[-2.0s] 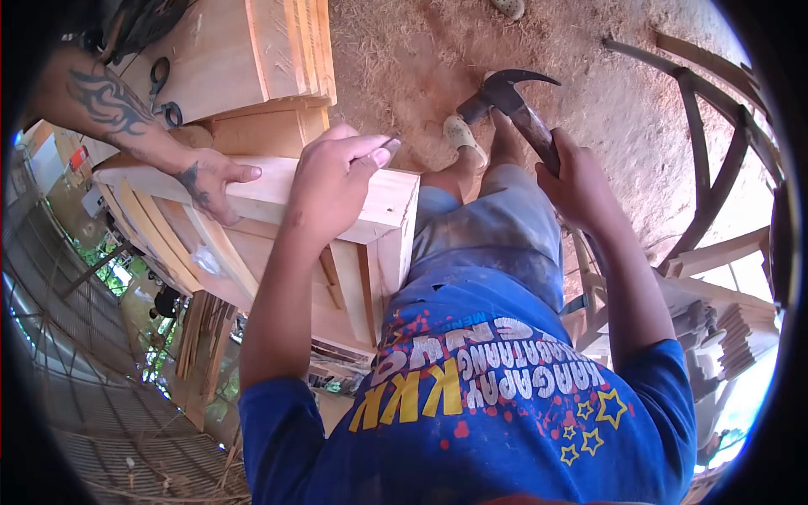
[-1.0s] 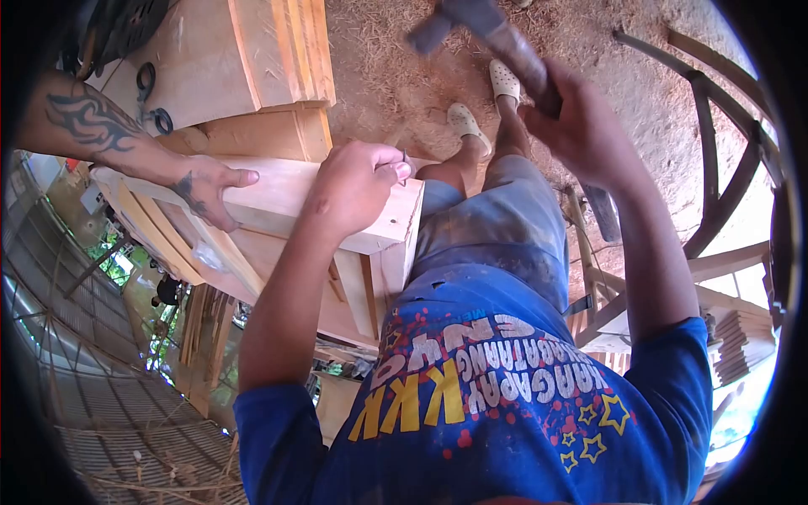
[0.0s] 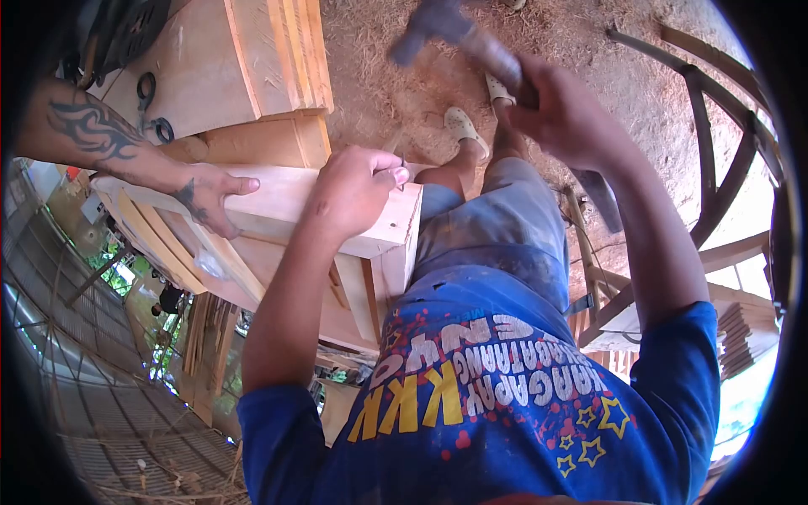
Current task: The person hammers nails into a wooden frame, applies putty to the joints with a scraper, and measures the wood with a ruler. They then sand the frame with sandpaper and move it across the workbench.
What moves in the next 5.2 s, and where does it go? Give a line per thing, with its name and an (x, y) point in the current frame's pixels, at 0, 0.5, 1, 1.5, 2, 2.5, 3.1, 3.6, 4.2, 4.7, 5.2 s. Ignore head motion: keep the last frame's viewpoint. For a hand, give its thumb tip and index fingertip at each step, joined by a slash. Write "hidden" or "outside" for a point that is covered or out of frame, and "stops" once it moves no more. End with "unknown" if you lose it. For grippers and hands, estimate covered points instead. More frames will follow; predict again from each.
claw hammer with wooden handle: (515, 76) (499, 105) (496, 127) (499, 104) (568, 60) (612, 56) (487, 162) (498, 151) (580, 39) (501, 136) (476, 186)
steel nail: (404, 165) (406, 167) (406, 168) (404, 189) (404, 189) (404, 189) (404, 189) (404, 189) (404, 189) (404, 189) hidden
left hand: (400, 173)/(393, 173) (402, 174)/(394, 170) (400, 182)/(398, 177) (343, 266)/(348, 266) (345, 268)/(352, 260) (344, 265)/(353, 270) (342, 261)/(349, 252) (348, 264)/(353, 249) stops
right hand: (508, 105)/(512, 87) (514, 135)/(517, 121) (516, 148)/(517, 133) (519, 130)/(515, 117) (547, 81)/(554, 74) (582, 3)/(589, 20) (516, 148)/(520, 142) (517, 167)/(520, 152) (543, 36)/(560, 46) (506, 165)/(515, 147) (507, 212)/(510, 194)

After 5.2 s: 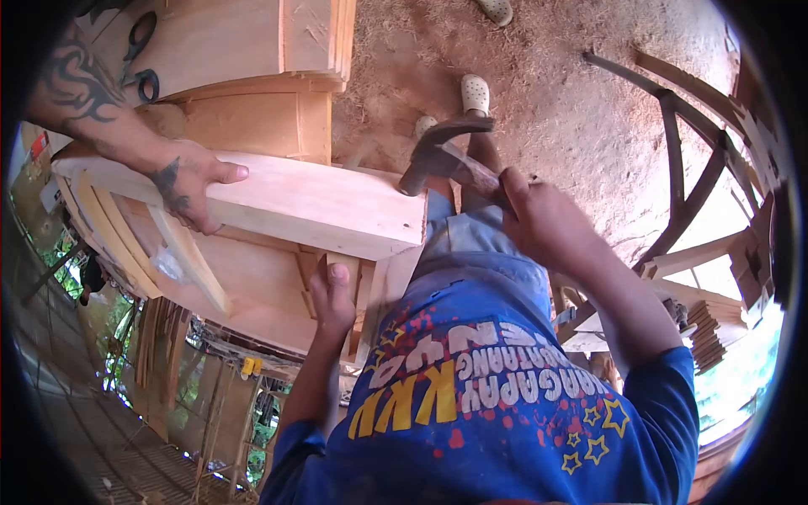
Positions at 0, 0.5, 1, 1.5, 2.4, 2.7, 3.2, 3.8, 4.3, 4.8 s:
claw hammer with wooden handle: (486, 183) (500, 177) (550, 248) (521, 285) (486, 346) (482, 341) (446, 352) (404, 354) (373, 350) (343, 345)
left hand: (340, 264)/(343, 249) (338, 265)/(348, 262) (337, 278)/(312, 250) (335, 309)/(321, 284) (349, 356)/(329, 344) (349, 359)/(329, 348) (328, 371)/(323, 353) (332, 373)/(326, 361) (293, 381)/(293, 377) (174, 305)/(174, 295)
right hand: (516, 209)/(519, 192) (520, 211)/(526, 187) (546, 276)/(563, 261) (519, 303)/(532, 290) (486, 355)/(495, 349) (481, 349)/(491, 343) (438, 355)/(440, 358) (388, 359)/(389, 359) (365, 356)/(365, 356) (334, 343)/(335, 342)

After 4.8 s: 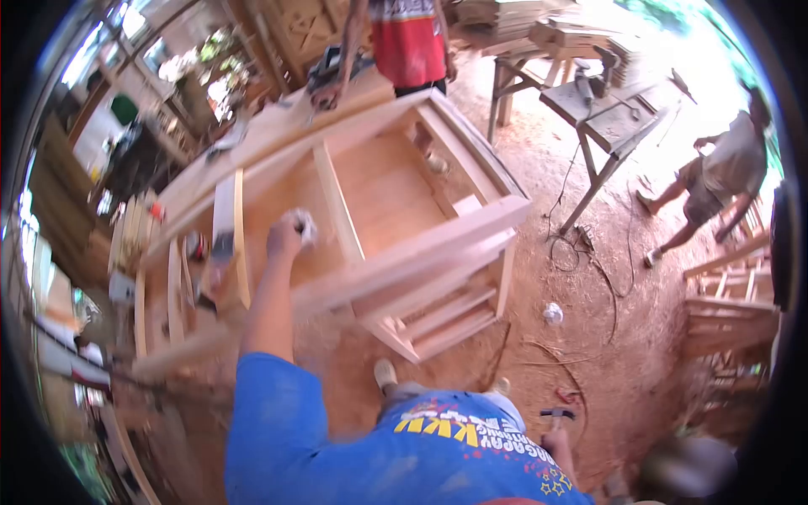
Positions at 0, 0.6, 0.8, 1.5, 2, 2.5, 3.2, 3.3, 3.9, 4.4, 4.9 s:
claw hammer with wooden handle: (557, 424) (503, 423) (485, 422) (501, 409) (485, 306) (510, 299) (508, 291) (509, 290) (536, 269) (487, 305) (493, 295)
steel nail: hidden hidden hidden hidden (463, 284) (488, 271) (500, 265) (501, 264) (512, 259) (538, 220) (535, 217)
steel nail: hidden hidden hidden hidden (468, 292) (493, 288) (494, 271) (495, 270) hidden hidden hidden
left hand: (299, 226)/(300, 227) (298, 223)/(298, 226) (302, 222)/(303, 224) (295, 207)/(297, 208) (465, 281)/(465, 278) (496, 276)/(495, 272) (503, 234)/(509, 234) (509, 223)/(515, 223) (513, 254)/(521, 256) (539, 220)/(537, 217) (535, 218)/(534, 215)
right hand: (543, 434)/(544, 435) (457, 449)/(466, 452) (472, 432)/(480, 435) (495, 402)/(497, 401) (463, 296)/(472, 297) (499, 295)/(498, 299) (493, 283)/(494, 290) (494, 282)/(494, 289) (517, 266)/(521, 265) (486, 292)/(486, 294) (486, 288)/(488, 287)

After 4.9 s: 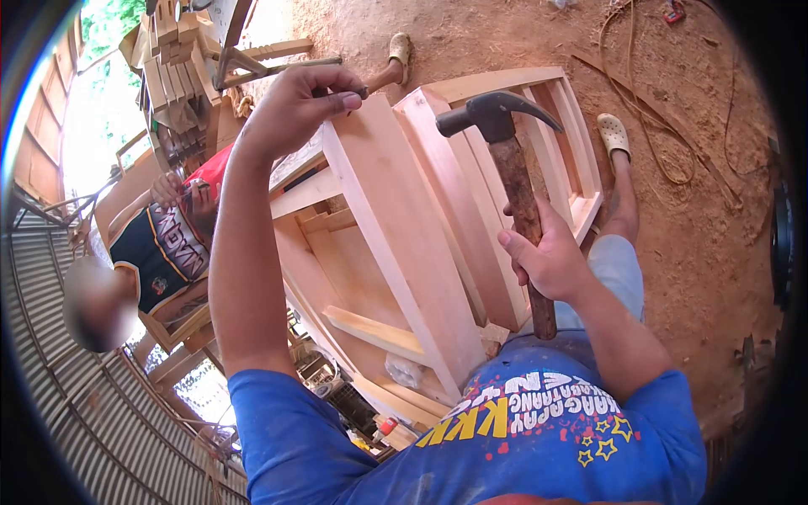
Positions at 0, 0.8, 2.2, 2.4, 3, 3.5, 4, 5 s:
claw hammer with wooden handle: (524, 208) (540, 139) (652, 181) (455, 168) (640, 149) (438, 188) (434, 183) (516, 119)
steel nail: (361, 92) (364, 99) (344, 118) stops
left hand: (357, 102)/(356, 99) (353, 106)/(357, 102) (336, 184)/(297, 126) (337, 179)/(297, 122) (334, 188)/(296, 130) stops
right hand: (503, 235)/(507, 204) (491, 192)/(502, 162) (557, 178)/(568, 155) (451, 202)/(460, 184) (529, 145)/(527, 143) (440, 200)/(447, 203) (431, 195)/(437, 197) (460, 151)/(465, 150)

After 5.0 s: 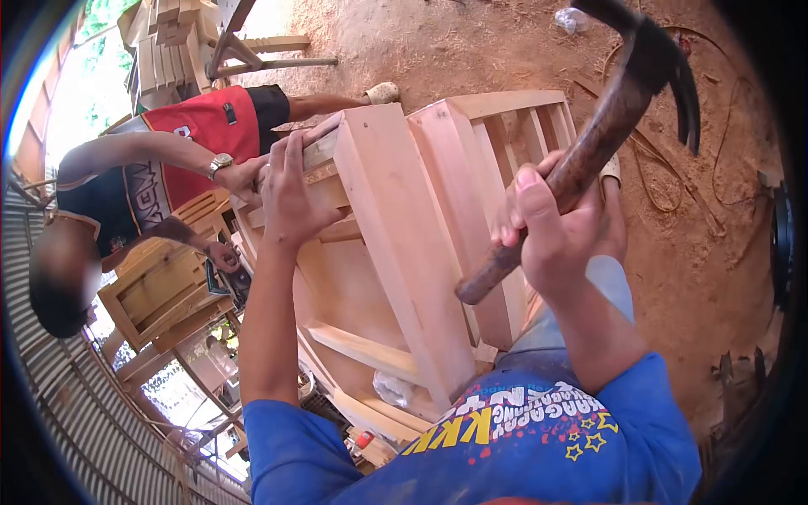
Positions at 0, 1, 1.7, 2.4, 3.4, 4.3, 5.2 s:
claw hammer with wooden handle: (587, 158) (514, 130) (546, 78) (574, 177) (643, 151) (623, 174) (463, 210)
steel nail: hidden hidden (541, 149) (412, 102) (386, 122) stops
left hand: (343, 202)/(304, 131) (342, 222)/(301, 177) (523, 150)/(525, 124) (406, 101)/(405, 94) (354, 136)/(349, 61) (339, 199)/(307, 124) (343, 207)/(308, 134)
right hand: (528, 181)/(527, 181) (497, 195)/(504, 165) (534, 123)/(543, 109) (556, 221)/(564, 202) (648, 115)/(628, 147) (582, 166)/(572, 175) (454, 199)/(460, 213)

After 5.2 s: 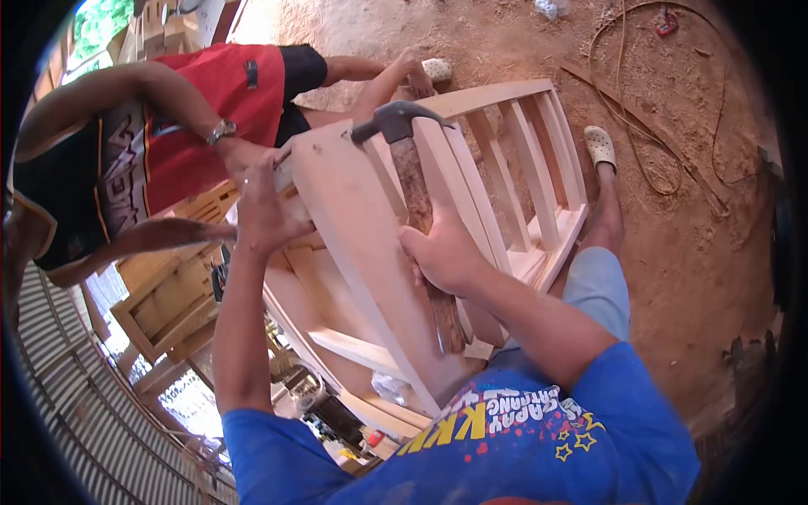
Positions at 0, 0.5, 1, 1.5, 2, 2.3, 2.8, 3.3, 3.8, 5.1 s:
claw hammer with wooden handle: (419, 215) (448, 180) (530, 135) (455, 179) (500, 221) (525, 226) (475, 455) (451, 492) (454, 497) (372, 471)
left hand: (317, 218)/(277, 154) (313, 222)/(275, 161) (309, 213)/(276, 153) (307, 215)/(275, 156) (305, 218)/(266, 152) (314, 280)/(280, 260) (486, 478)/(477, 444) (449, 495)/(449, 489) (437, 495)/(444, 494) (423, 460)/(408, 457)
right hand: (408, 204)/(418, 217) (429, 197)/(434, 203) (479, 154)/(482, 159) (428, 201)/(434, 202) (498, 258)/(507, 245) (529, 256)/(532, 241) (490, 462)/(467, 446) (491, 482)/(481, 473) (479, 455)/(478, 447) (385, 481)/(382, 471)

